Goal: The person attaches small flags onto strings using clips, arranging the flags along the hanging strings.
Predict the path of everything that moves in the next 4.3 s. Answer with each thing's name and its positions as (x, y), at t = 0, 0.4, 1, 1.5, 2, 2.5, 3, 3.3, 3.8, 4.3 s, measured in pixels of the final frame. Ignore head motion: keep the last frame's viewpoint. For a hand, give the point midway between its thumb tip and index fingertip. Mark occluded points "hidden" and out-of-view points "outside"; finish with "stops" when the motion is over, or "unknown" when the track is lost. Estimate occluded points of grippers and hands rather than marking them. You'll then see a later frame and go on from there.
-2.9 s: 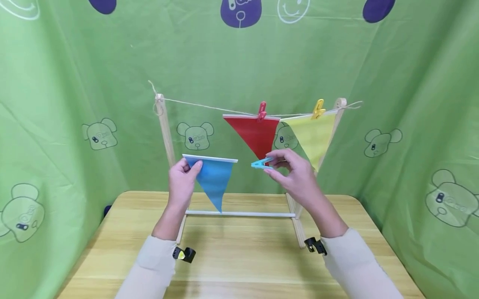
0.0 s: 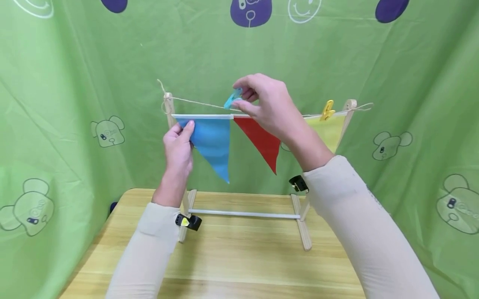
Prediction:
turquoise clothespin: (233, 100) (229, 97) (219, 96) (217, 98) (215, 102) (212, 105) stops
left hand: (206, 119) (203, 116) (205, 111) (205, 110) (206, 109) (205, 109) (205, 110) (205, 110) (207, 112) (210, 115)
right hand: (246, 98) (243, 94) (232, 93) (230, 95) (227, 98) (224, 101) (222, 103) stops

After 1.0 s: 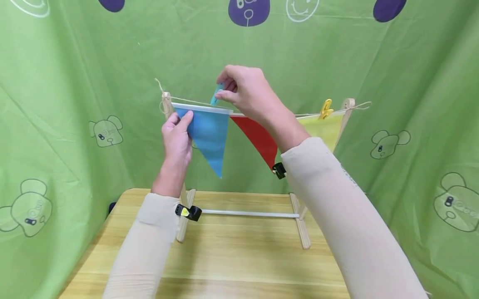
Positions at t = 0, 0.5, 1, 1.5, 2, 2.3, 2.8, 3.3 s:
turquoise clothespin: (217, 96) (215, 97) (213, 101) (210, 104) stops
right hand: (230, 93) (228, 94) (225, 97) (222, 100) (220, 102) stops

